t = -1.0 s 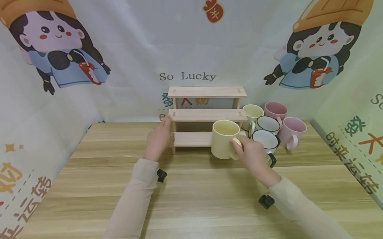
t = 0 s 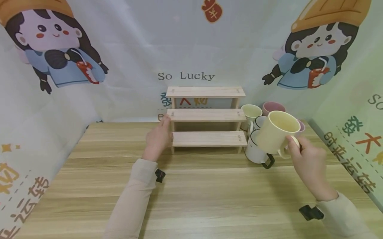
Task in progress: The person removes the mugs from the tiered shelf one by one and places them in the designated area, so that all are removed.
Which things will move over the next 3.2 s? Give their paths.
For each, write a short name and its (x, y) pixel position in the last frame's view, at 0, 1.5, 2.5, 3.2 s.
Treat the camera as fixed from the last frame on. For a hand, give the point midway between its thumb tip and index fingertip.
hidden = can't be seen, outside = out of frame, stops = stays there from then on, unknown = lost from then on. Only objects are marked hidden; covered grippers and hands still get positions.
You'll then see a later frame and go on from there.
pale yellow mug: (278, 133) (291, 151) (289, 151) (289, 147)
right hand: (280, 144) (291, 155) (285, 159) (282, 154)

